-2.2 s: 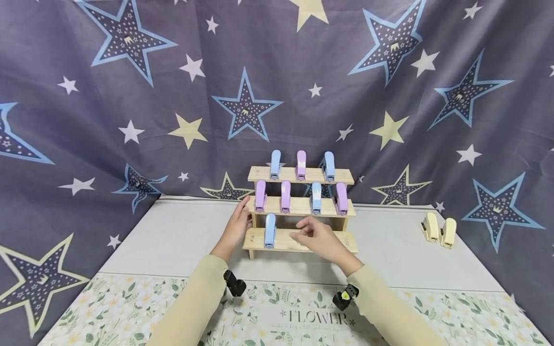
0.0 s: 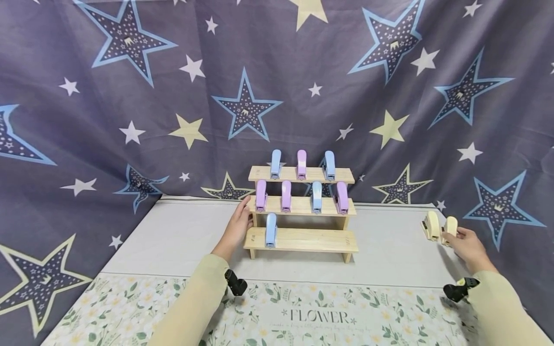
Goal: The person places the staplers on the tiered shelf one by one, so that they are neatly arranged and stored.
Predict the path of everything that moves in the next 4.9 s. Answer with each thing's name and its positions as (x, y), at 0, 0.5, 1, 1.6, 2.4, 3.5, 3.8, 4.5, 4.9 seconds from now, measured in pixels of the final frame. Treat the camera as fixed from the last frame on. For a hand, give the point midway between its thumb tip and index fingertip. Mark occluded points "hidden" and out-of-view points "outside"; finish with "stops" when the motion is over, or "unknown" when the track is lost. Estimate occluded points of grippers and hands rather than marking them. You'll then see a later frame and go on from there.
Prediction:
pale yellow stapler: (450, 230) (450, 230) (450, 229) (450, 231) (450, 229) (397, 231) (374, 236) (323, 237) (307, 234)

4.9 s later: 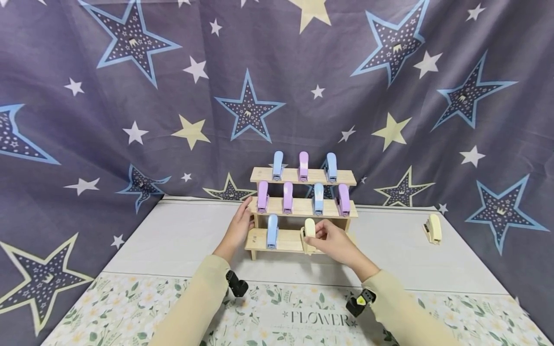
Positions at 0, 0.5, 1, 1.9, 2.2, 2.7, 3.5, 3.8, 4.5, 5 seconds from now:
right hand: (304, 236) (298, 232) (297, 231) (307, 232) (323, 233) (371, 228) (436, 227) (439, 228) (430, 227) (428, 229)

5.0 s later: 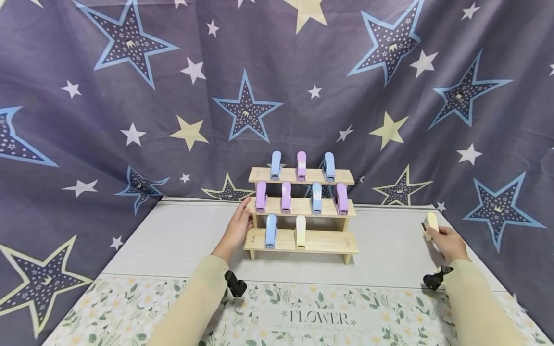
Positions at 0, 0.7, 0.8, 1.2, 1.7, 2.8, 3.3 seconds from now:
pale yellow stapler: (431, 226) (424, 232) (422, 231) (411, 231) (386, 232) (334, 234) (331, 232)
right hand: (426, 228) (419, 232) (416, 232) (404, 234) (381, 233) (330, 238) (326, 235)

